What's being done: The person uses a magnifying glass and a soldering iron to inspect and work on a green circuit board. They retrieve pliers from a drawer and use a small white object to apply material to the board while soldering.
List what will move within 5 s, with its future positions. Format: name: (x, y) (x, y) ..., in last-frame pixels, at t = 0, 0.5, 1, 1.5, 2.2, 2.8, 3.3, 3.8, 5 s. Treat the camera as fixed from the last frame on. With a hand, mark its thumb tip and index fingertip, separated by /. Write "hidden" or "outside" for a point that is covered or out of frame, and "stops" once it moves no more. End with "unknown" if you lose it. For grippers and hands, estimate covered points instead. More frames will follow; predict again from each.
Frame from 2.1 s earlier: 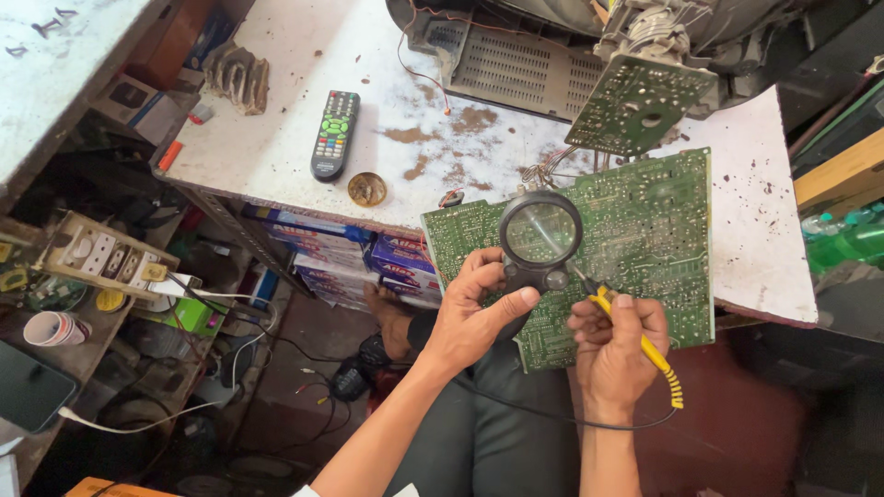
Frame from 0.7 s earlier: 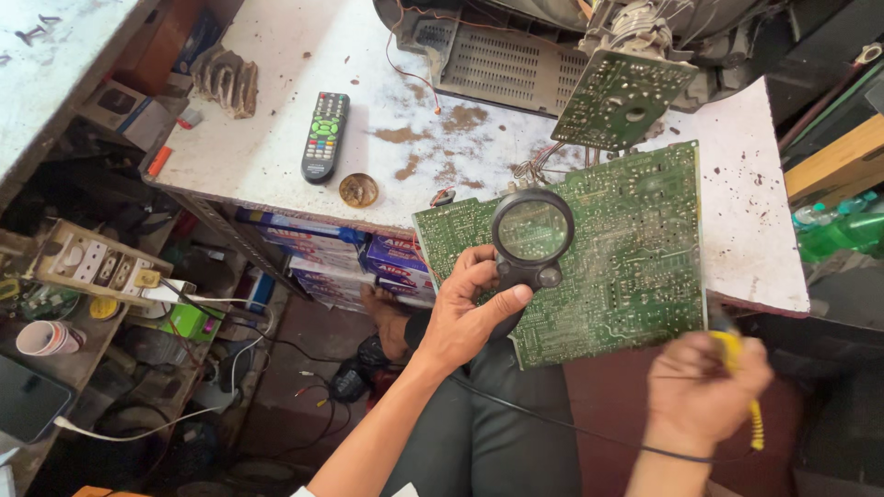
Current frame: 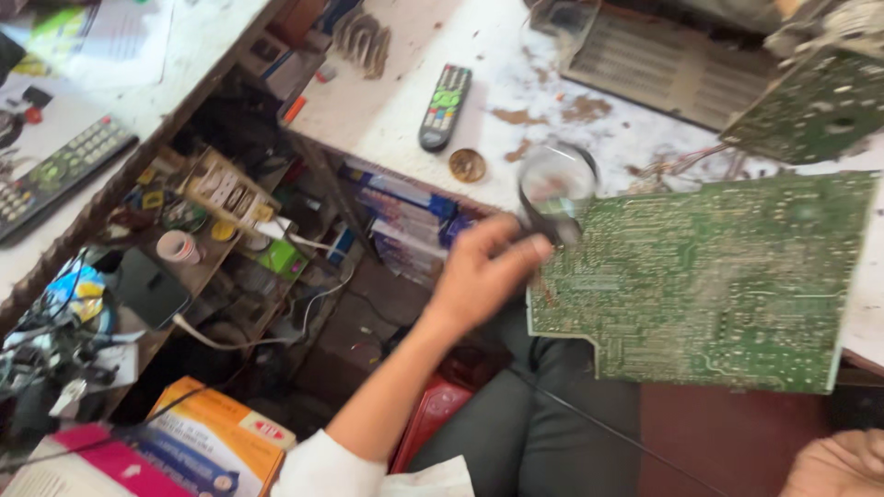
black magnifying glass: (547, 224) (529, 63) (527, 77) stops
yellow soldering iron: hidden hidden (443, 287) (328, 70) (354, 84) stops
left hand: (544, 247)/(532, 249) (561, 66)/(547, 62) (452, 311)/(459, 310) (331, 91)/(324, 89) (490, 269)/(482, 267) (504, 260)/(499, 256) (509, 253)/(504, 251) (485, 273)/(479, 276) (469, 299)/(472, 294)

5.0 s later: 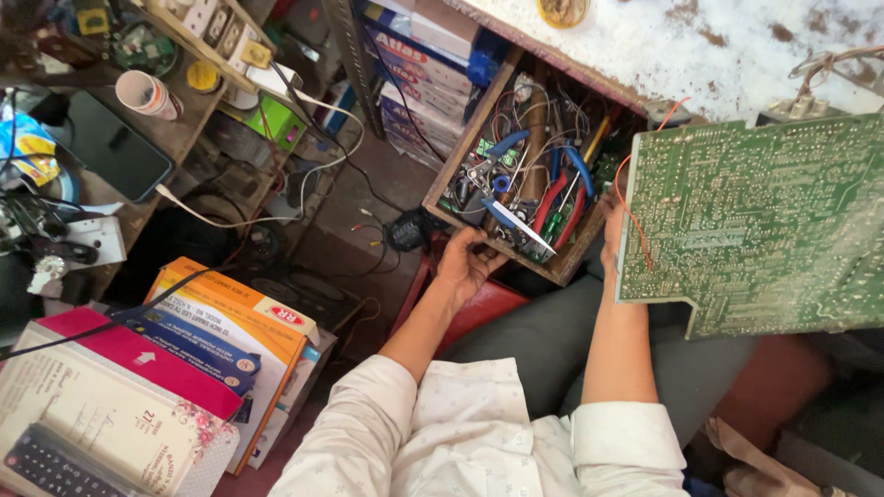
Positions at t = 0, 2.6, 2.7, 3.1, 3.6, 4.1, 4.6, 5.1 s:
blue zippered bag: hidden hidden outside (689, 414) (660, 458) (698, 489) (686, 478) (689, 471)
left hand: (481, 231)/(484, 224) (683, 384)/(703, 356) (740, 438)/(765, 388) (564, 284)/(572, 277) (562, 486)/(662, 390) outside/(687, 376) outside/(690, 387) outside/(671, 373)

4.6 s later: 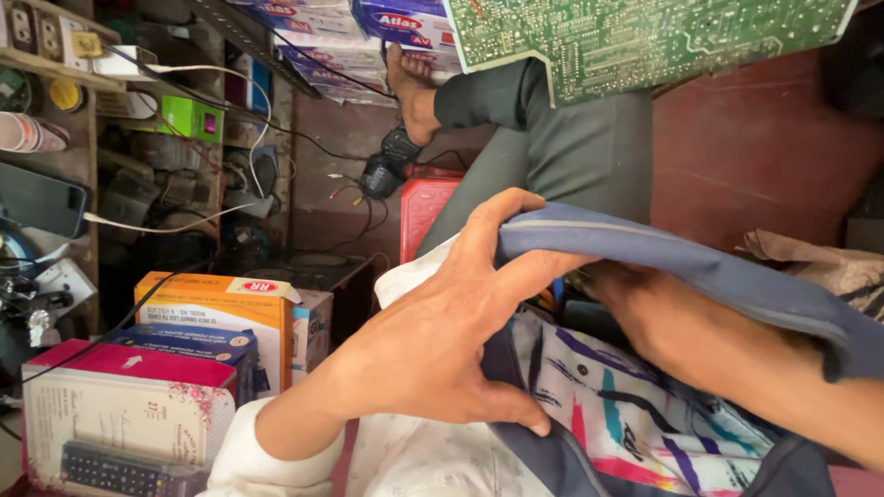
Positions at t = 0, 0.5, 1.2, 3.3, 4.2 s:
large green circuit board: (635, 36) (635, 36) (635, 36) (635, 36) outside
left hand: (543, 431)/(588, 252) (537, 453)/(576, 245) (560, 403)/(602, 286) (583, 207)/(565, 166) (486, 71)/(480, 28)
right hand: (626, 310)/(599, 285) (530, 261)/(518, 254) (556, 310)/(548, 276) unknown

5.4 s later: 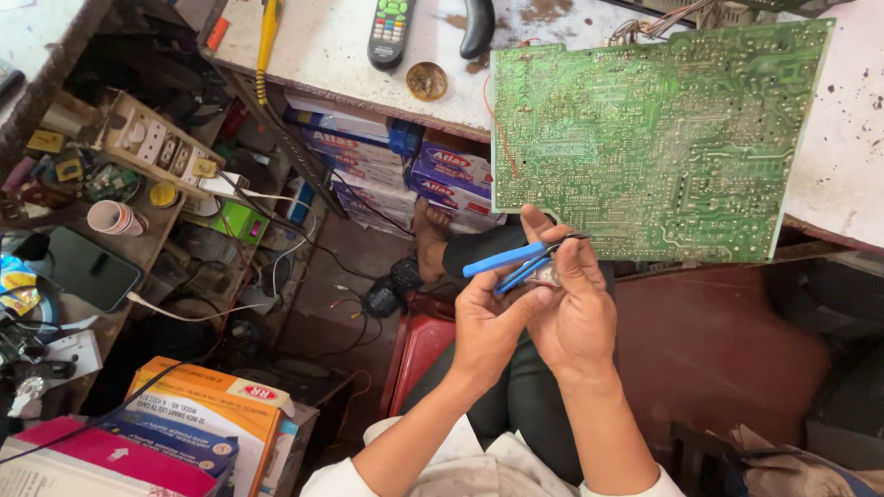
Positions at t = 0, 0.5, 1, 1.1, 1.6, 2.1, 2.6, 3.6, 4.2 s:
yellow soldering iron: (267, 36) (267, 36) (267, 36) (267, 36) (267, 36) (267, 36) (267, 36) (630, 63) (591, 153)
blue-handled cutting pliers: (522, 260) (659, 269) (742, 331) (762, 346) (581, 351) outside hidden hidden hidden
small white and pink solder tube: (544, 275) (496, 274) (476, 273) (479, 274) (450, 286) (404, 286) (362, 251) (431, 123) (449, 84)
left hand: (540, 293)/(531, 264) (497, 276)/(497, 263) (490, 270)/(494, 267) (494, 274)/(498, 269) (477, 285)/(473, 280) (440, 278)/(431, 286) (389, 234)/(388, 247) (427, 105)/(434, 88) (463, 80)/(457, 71)
right hand: (575, 249)/(552, 239) (730, 233)/(698, 238) unknown

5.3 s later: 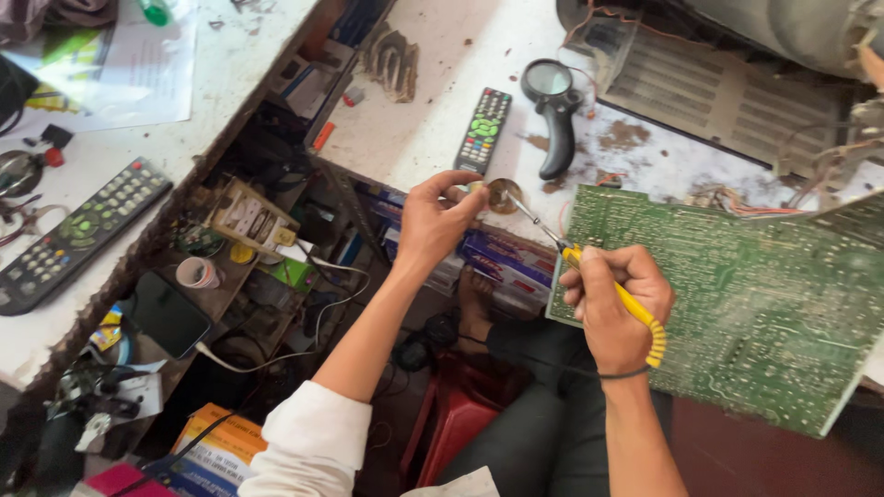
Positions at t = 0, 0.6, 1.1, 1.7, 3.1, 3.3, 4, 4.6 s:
yellow soldering iron: (597, 276) (727, 368) (698, 401) (794, 435) (702, 343) (703, 343) (697, 344) (689, 340)
small white and pink solder tube: (474, 191) (552, 216) (555, 225) (599, 228) (621, 221) stops
left hand: (484, 191)/(481, 179) (556, 216)/(555, 202) (554, 225)/(553, 209) (600, 234)/(596, 215) (626, 223)/(617, 211) stops
right hand: (594, 253)/(591, 265) (737, 363)/(734, 348) (706, 407)/(707, 405) (828, 438)/(818, 455) (710, 331)/(710, 331) (711, 332)/(711, 331) (714, 334)/(699, 345) (706, 331)/(694, 345)

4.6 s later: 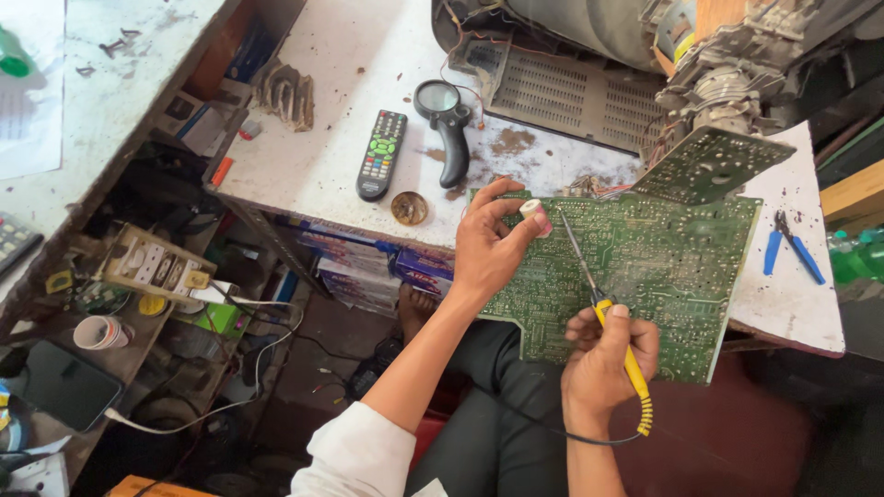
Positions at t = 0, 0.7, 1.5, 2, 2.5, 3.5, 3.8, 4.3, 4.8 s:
yellow soldering iron: (610, 319) (683, 354) (669, 338) (641, 330) (626, 316) (613, 315) (616, 314) (690, 360) (702, 345)
small white and pink solder tube: (536, 217) (282, 358) (546, 216) (540, 215) (540, 215) (536, 212) (536, 213) (331, 361) (413, 291)
left hand: (538, 219)/(530, 207) (342, 353)/(345, 341) (546, 217)/(536, 202) (544, 216)/(532, 204) (544, 214)/(529, 204) (539, 212)/(524, 202) (541, 212)/(526, 202) (358, 323)/(366, 306) (419, 300)/(414, 286)
right hand: (622, 308)/(614, 322) (702, 351)/(693, 363) (685, 328)/(677, 336) (658, 320)/(652, 328) (639, 305)/(632, 314) (627, 305)/(617, 316) (629, 303)/(620, 314) (709, 354)/(697, 367) (722, 342)/(709, 352)

